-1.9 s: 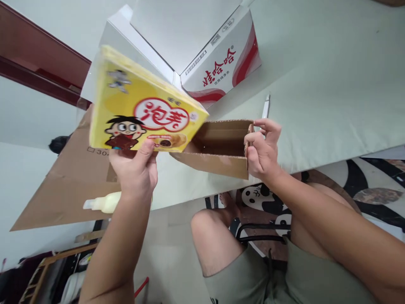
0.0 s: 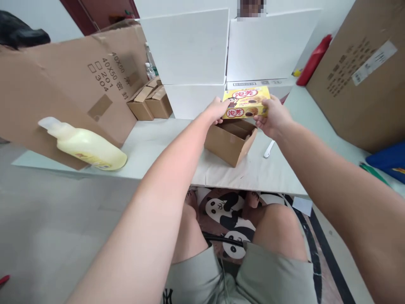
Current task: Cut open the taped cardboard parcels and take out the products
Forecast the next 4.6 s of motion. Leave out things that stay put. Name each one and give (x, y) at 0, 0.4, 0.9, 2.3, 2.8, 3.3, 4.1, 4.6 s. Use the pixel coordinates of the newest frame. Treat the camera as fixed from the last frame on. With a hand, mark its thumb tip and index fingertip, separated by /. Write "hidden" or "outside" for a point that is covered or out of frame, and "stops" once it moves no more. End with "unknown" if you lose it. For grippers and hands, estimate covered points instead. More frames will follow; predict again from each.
yellow snack box: (246, 103) (304, 136) (269, 108) (269, 108) (269, 108) hidden hidden hidden
open brown cardboard box: (230, 141) (230, 141) (230, 141) hidden hidden (295, 101) (254, 103) (254, 103)
taped brown cardboard parcel: (160, 103) (160, 103) (160, 103) (160, 103) (160, 103) (160, 103) (160, 103) (158, 114)
left hand: (233, 96)/(225, 100) (225, 151)/(223, 154) (213, 138)/(210, 146) (209, 137)/(204, 147) (213, 138)/(208, 147) (214, 138)/(208, 145) (188, 138)/(186, 148) (168, 140)/(165, 151)
right hand: (261, 102)/(262, 92) (327, 144)/(324, 141) (292, 120)/(286, 124) unknown

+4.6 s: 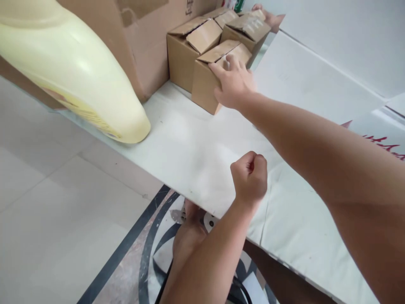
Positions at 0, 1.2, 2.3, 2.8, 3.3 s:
taped brown cardboard parcel: (218, 76) (292, 201) (324, 244) (333, 248) (336, 249)
white utility knife: hidden (357, 221) hidden outside outside
left hand: (264, 157)/(249, 174) (333, 176)/(312, 167) (387, 250)/(352, 206) (373, 249)/(366, 218) (386, 254)/(364, 218)
right hand: (215, 89)/(207, 69) (332, 232)/(334, 224) unknown

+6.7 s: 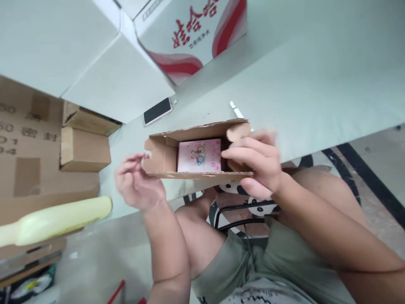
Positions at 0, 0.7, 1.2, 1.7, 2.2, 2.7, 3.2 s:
taped brown cardboard parcel: (197, 152) (207, 147) (215, 145) (224, 142) (212, 125) (218, 176) (218, 176)
pink illustrated product box: (199, 156) (201, 153) (215, 151) (202, 139) hidden outside (68, 193)
left hand: (131, 173)/(133, 169) (208, 142)/(196, 156) (232, 152)/(219, 150) (212, 141)/(186, 116) unknown
right hand: (242, 182)/(218, 158) (230, 168)/(215, 154) (228, 171)/(217, 157) (224, 171)/(213, 153) (222, 155)/(211, 132) outside/(174, 251) unknown

